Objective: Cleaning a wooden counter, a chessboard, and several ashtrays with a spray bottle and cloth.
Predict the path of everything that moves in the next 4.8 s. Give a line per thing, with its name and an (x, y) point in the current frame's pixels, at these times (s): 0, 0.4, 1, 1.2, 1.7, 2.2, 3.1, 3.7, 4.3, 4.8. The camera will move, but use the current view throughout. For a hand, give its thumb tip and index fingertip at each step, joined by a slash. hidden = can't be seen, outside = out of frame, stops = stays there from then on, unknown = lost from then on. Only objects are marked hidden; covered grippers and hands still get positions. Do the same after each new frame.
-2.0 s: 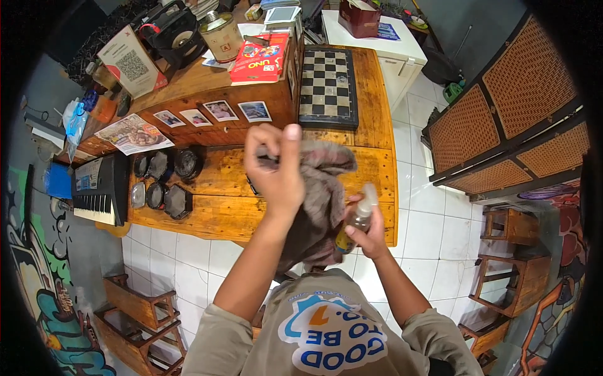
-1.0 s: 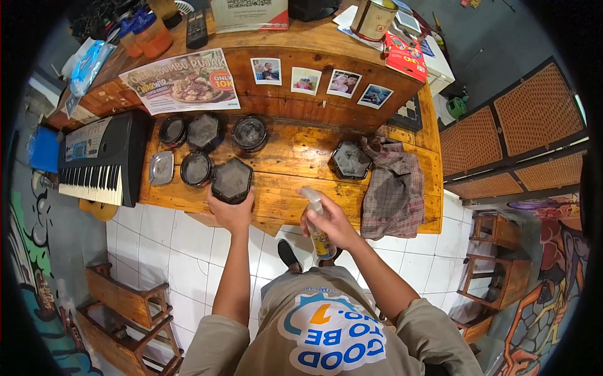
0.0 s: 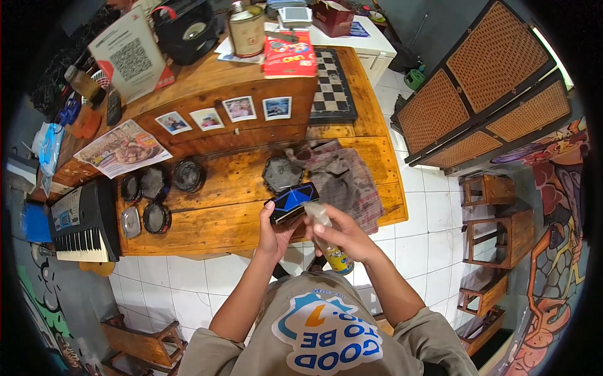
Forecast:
plaid cloth: (344, 183) (344, 183) (344, 183) (344, 183) (325, 185) (281, 211) (240, 215) (251, 218) (274, 224) (250, 211)
spray bottle with yellow label: (330, 243) (394, 162) stops
black and blue hexagonal ashtray: (293, 203) (328, 196) (359, 190) (365, 201) (380, 200) (338, 215) (259, 233) (273, 206) (278, 191) (281, 198)
left hand: (267, 201)/(291, 198) (324, 206)/(305, 185) (364, 214)/(326, 177) (381, 224)/(344, 186) (326, 166)/(321, 148) (261, 187)/(272, 195) (260, 244)/(238, 210) (275, 243)/(250, 211) (303, 252)/(295, 235) (265, 227)/(274, 233)
right hand: (317, 223)/(309, 216) (387, 154)/(395, 143) (393, 186)/(400, 177) (393, 199)/(371, 195) (400, 183)/(369, 179) (366, 189)/(329, 182) (263, 208)/(239, 200) (300, 184)/(263, 178) (316, 173)/(282, 171) (323, 170)/(284, 170)

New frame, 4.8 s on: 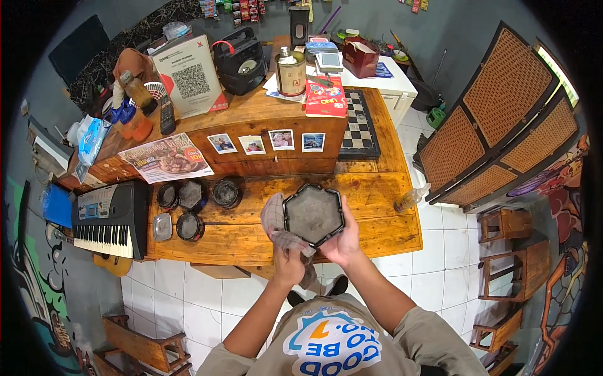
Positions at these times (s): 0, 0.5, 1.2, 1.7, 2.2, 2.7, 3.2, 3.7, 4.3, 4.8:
plaid cloth: (281, 230) (281, 239) (325, 221) (308, 229) (317, 219) (314, 233) (319, 261) (303, 263) (294, 259) (319, 258)
spray bottle with yellow label: (410, 198) (410, 198) (410, 198) (410, 198) (410, 198) (410, 198) (410, 198) (410, 198) (410, 198) (403, 226)
black and blue hexagonal ashtray: (313, 215) (318, 229) (325, 238) (330, 245) (341, 244) (360, 210) (351, 219) (274, 229) (272, 192) (272, 192)
left hand: (294, 243)/(301, 249) (302, 241)/(288, 212) (345, 277)/(347, 255) (299, 227)/(308, 220) (322, 243)/(326, 228) (326, 256)/(327, 244) (331, 287)/(306, 239) (287, 249)/(256, 221) (276, 218)/(241, 196) (329, 226)/(325, 233)
right hand: (349, 196)/(316, 194) (339, 198)/(310, 206) (337, 211)/(315, 207) (341, 216)/(319, 219) (358, 217)/(332, 215) (388, 204)/(364, 195) (377, 206)/(347, 202) (313, 225)/(312, 216) (401, 207)/(431, 204) (399, 217)/(419, 197)

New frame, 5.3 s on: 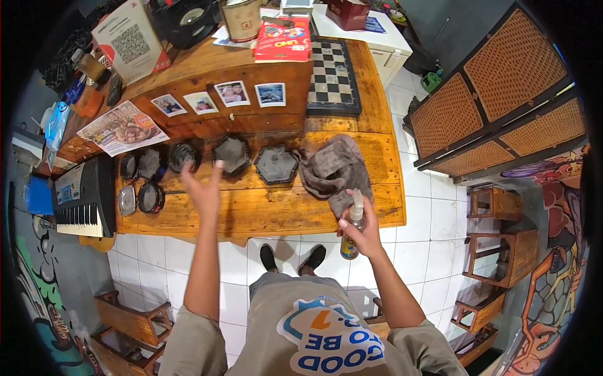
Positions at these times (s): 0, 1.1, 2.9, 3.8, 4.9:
plaid cloth: (335, 171) (335, 171) (335, 171) (337, 194) (168, 281)
spray bottle with yellow label: (352, 228) (234, 254) (391, 172) stops
round black ashtray: (184, 157) (222, 200) (361, 213) (373, 227) (227, 286)
left hand: (224, 164)/(198, 160) (205, 202)/(235, 197) (370, 235)/(337, 191) (321, 186)/(317, 176) (143, 245)/(148, 248)
right hand: (339, 222)/(348, 192) (215, 239)/(218, 228) (390, 208)/(358, 196) (398, 216)/(372, 204) (245, 269)/(225, 252)

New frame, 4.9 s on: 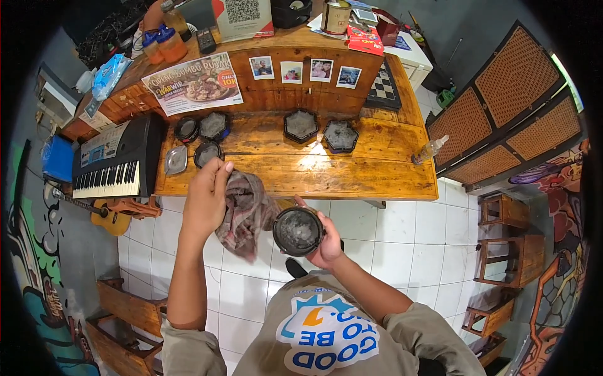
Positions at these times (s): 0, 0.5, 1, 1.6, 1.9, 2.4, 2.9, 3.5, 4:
plaid cloth: (245, 211) (256, 212) (238, 185) (306, 201) (310, 193) (319, 206) (332, 198) (321, 216) (326, 193)
round black ashtray: (298, 231) (303, 231) (333, 186) (300, 180) (309, 177) (322, 172) (334, 167) hidden hidden
left hand: (232, 166)/(229, 176) (258, 207)/(253, 183) (185, 161)/(196, 158) (328, 236)/(313, 216) (329, 219)/(318, 189) (309, 218)/(300, 174) (319, 230)/(317, 208) (300, 184)/(311, 179) (296, 185)/(308, 175)
right hand: (322, 210)/(297, 200) (325, 207)/(286, 205) (360, 166)/(327, 162) (330, 184)/(297, 179) (324, 187)/(304, 181) (305, 211)/(303, 185) (319, 196)/(312, 181) (349, 197)/(320, 189) (366, 185)/(341, 170)

